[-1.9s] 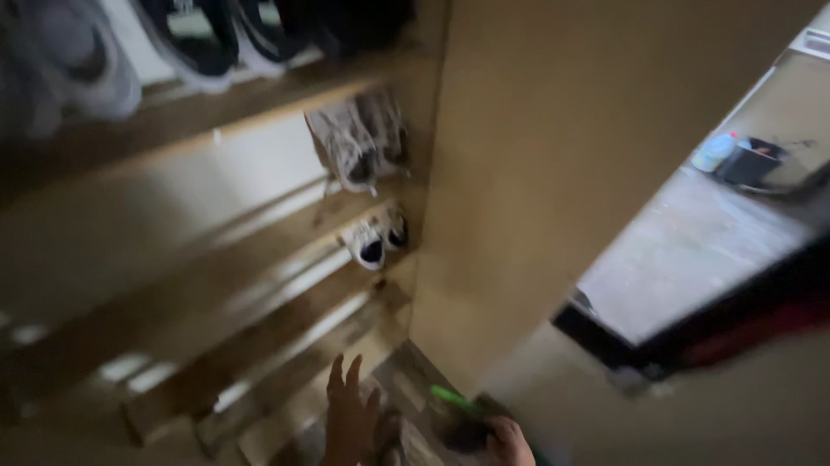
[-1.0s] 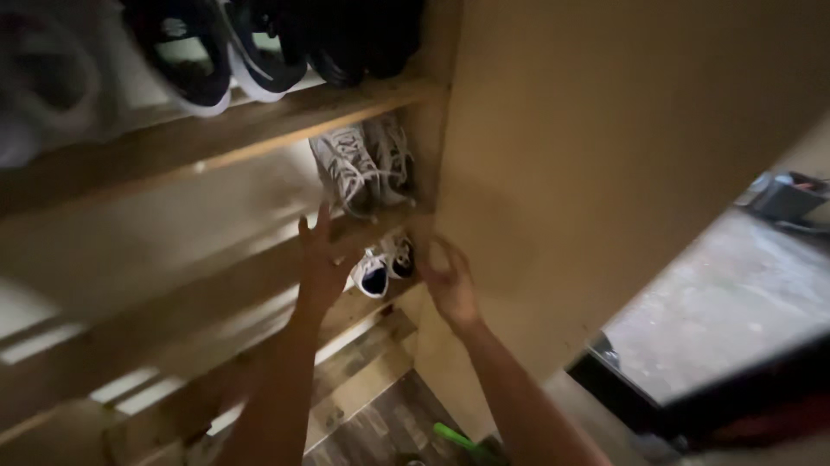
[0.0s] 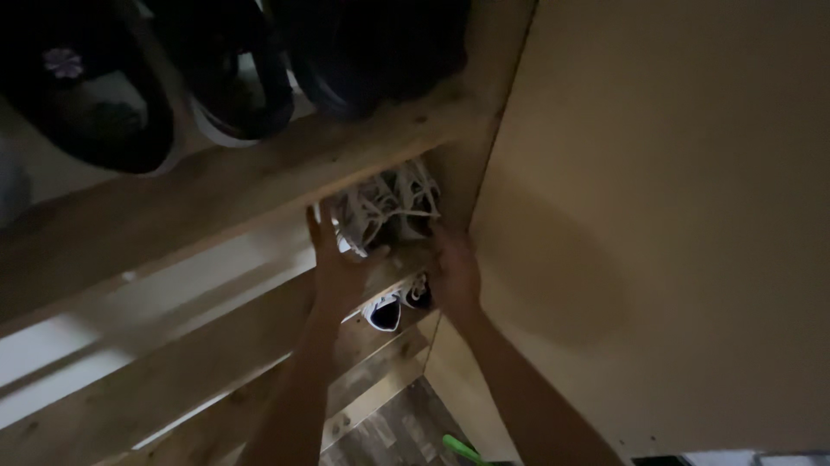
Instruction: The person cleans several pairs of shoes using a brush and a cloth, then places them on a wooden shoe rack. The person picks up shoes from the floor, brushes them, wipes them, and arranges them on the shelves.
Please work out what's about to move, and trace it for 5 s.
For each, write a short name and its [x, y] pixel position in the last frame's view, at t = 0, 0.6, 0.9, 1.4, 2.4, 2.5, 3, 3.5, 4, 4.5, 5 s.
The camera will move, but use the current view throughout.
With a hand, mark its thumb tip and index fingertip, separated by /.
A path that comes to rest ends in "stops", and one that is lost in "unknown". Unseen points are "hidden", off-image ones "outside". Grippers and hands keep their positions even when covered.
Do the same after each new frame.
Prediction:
left hand: [386, 252]/[324, 202] outside outside outside unknown
right hand: [426, 255]/[433, 230] outside outside outside unknown

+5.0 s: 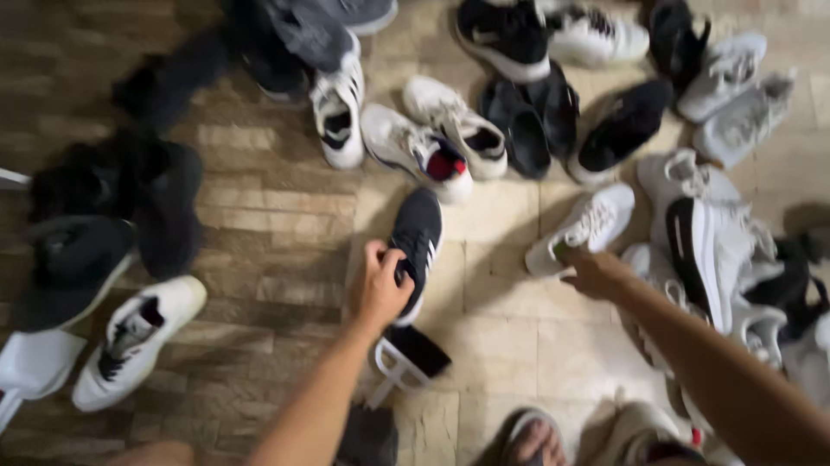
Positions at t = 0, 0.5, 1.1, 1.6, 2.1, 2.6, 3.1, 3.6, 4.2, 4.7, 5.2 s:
black sneaker with three white stripes: [412, 252] [312, 234] [263, 234] stops
white sneaker with green insole: [584, 229] [598, 232] [617, 220] [560, 257] [618, 244] [597, 251] stops
white sneaker with black sole and lining: [704, 259] [704, 259] [738, 244] [604, 179] [525, 231] [553, 217] [562, 209] stops
white lace-up sneaker with grey insole: [670, 181] [670, 181] [670, 181] [670, 181] [670, 181] [696, 163] [681, 166] [447, 214] [355, 270] [368, 261] [373, 245]
white lace-up sneaker with grey insole: [720, 194] [720, 194] [720, 194] [720, 194] [720, 194] [762, 185] [735, 179] [472, 156] [460, 219] [451, 238] [431, 236]
white hand brush with black bristles: [406, 362] [406, 362] [406, 362] [406, 362] [406, 362] [406, 362] [406, 362] [406, 362] [406, 362] [406, 362] [427, 346]
left hand: [402, 276]/[399, 260] [290, 258]/[271, 248] [550, 274]/[571, 249] [548, 312]/[555, 306] [572, 299]/[580, 273] [536, 272]/[549, 254] [545, 245]/[552, 222] [457, 248]/[406, 218] [382, 310]/[340, 323] [393, 300]/[378, 291] [406, 380]/[393, 368]
right hand: [562, 284]/[559, 256] [580, 270]/[573, 254] [721, 236]/[775, 214] [607, 217]/[604, 204] [569, 244]/[556, 220] [691, 202]/[739, 164] [715, 189]/[719, 166] [506, 224]/[492, 198] [499, 266]/[484, 244] [514, 266]/[490, 240] [430, 287]/[421, 278]

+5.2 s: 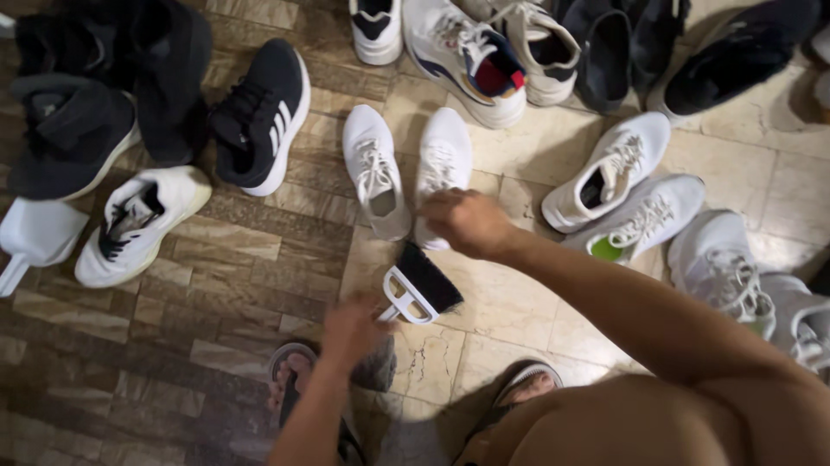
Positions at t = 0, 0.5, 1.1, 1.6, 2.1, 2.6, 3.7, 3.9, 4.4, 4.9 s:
white lace-up sneaker with grey insole: [373, 168] [363, 170] [355, 173] [365, 195] [350, 172] [396, 165] [419, 159] [383, 159] [420, 214] [427, 216]
white lace-up sneaker with grey insole: [442, 168] [431, 180] [412, 178] [411, 186] [424, 159] [419, 133] [502, 155] [572, 101] [479, 208] [481, 208]
white hand brush with black bristles: [416, 287] [442, 319] stops
left hand: [389, 318]/[377, 303] [404, 220]/[385, 203] [416, 203]/[396, 209] [379, 228]/[368, 212] [340, 224]/[367, 182] [346, 144]/[340, 125] [377, 167]/[412, 161] [365, 169]/[406, 162] [377, 215]/[376, 201] [415, 247]/[423, 231]
right hand: [431, 227]/[423, 215] [456, 249]/[436, 220] [453, 248]/[440, 213] [453, 211]/[458, 207] [466, 191]/[453, 165] [464, 169]/[499, 91] [529, 171]/[546, 128] [600, 127]/[541, 123] [487, 235]/[503, 197] [483, 238]/[475, 212]

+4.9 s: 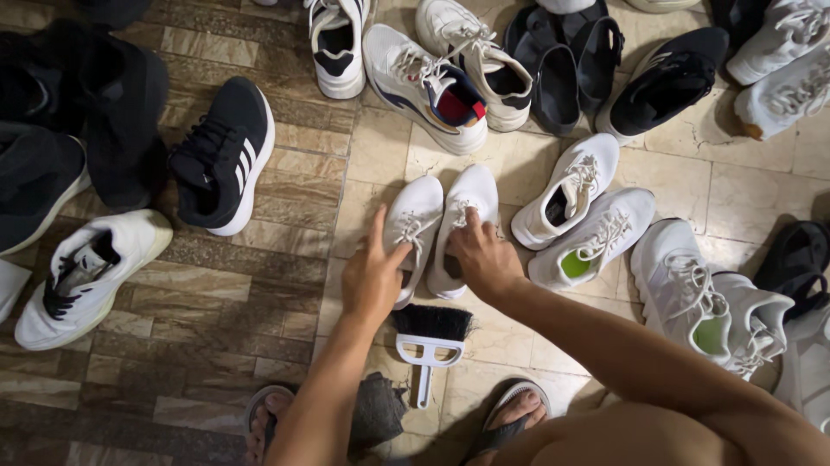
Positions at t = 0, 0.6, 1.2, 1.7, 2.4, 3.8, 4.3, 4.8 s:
white lace-up sneaker with grey insole: [411, 236] [406, 197] [386, 199] [402, 156] [407, 184] [420, 219] [425, 203] outside
white lace-up sneaker with grey insole: [466, 225] [457, 208] [464, 177] [462, 151] [482, 146] [476, 218] [472, 199] outside
left hand: [398, 267]/[406, 251] [422, 243]/[396, 232] [378, 240]/[388, 223] [384, 189]/[369, 150] [396, 220]/[378, 184] [423, 247]/[406, 226] [430, 253]/[405, 220] [427, 283]/[325, 120]
right hand: [465, 256]/[457, 231] [466, 237]/[491, 218] [484, 228]/[474, 189] [464, 208]/[487, 147] [501, 183]/[507, 146] [483, 252]/[492, 222] [490, 227]/[491, 201] [694, 203]/[673, 73]

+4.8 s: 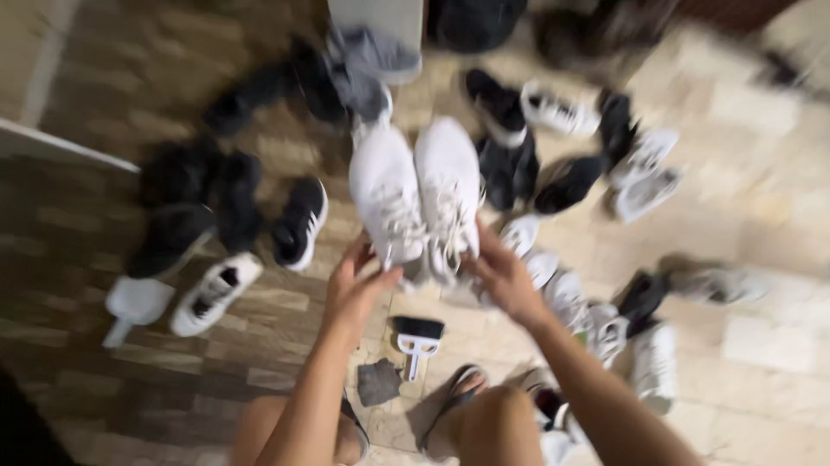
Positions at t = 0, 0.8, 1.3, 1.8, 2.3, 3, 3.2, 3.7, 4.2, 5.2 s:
left hand: [400, 272]/[376, 230] outside unknown
right hand: [466, 256]/[474, 216] outside unknown

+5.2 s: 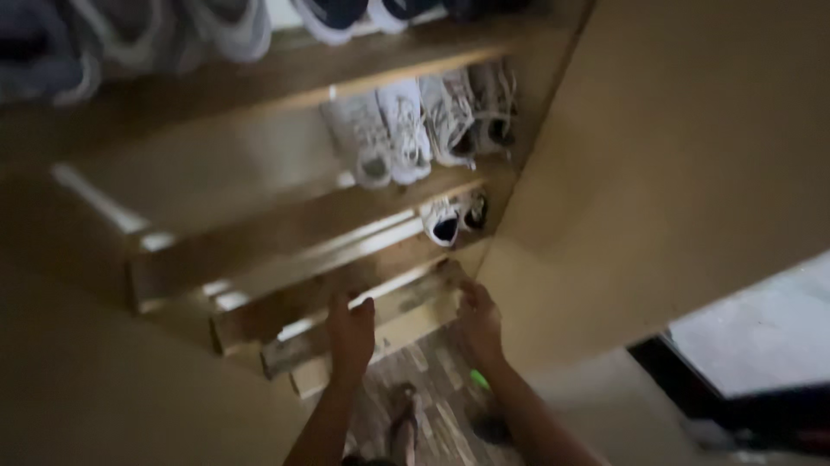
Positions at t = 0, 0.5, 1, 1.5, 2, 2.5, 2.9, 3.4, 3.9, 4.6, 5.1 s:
left hand: [366, 299]/[351, 278] outside/[369, 464] outside outside outside outside outside outside outside outside outside
right hand: [459, 295]/[462, 282] [447, 464]/[445, 450] outside outside outside outside outside outside outside outside outside

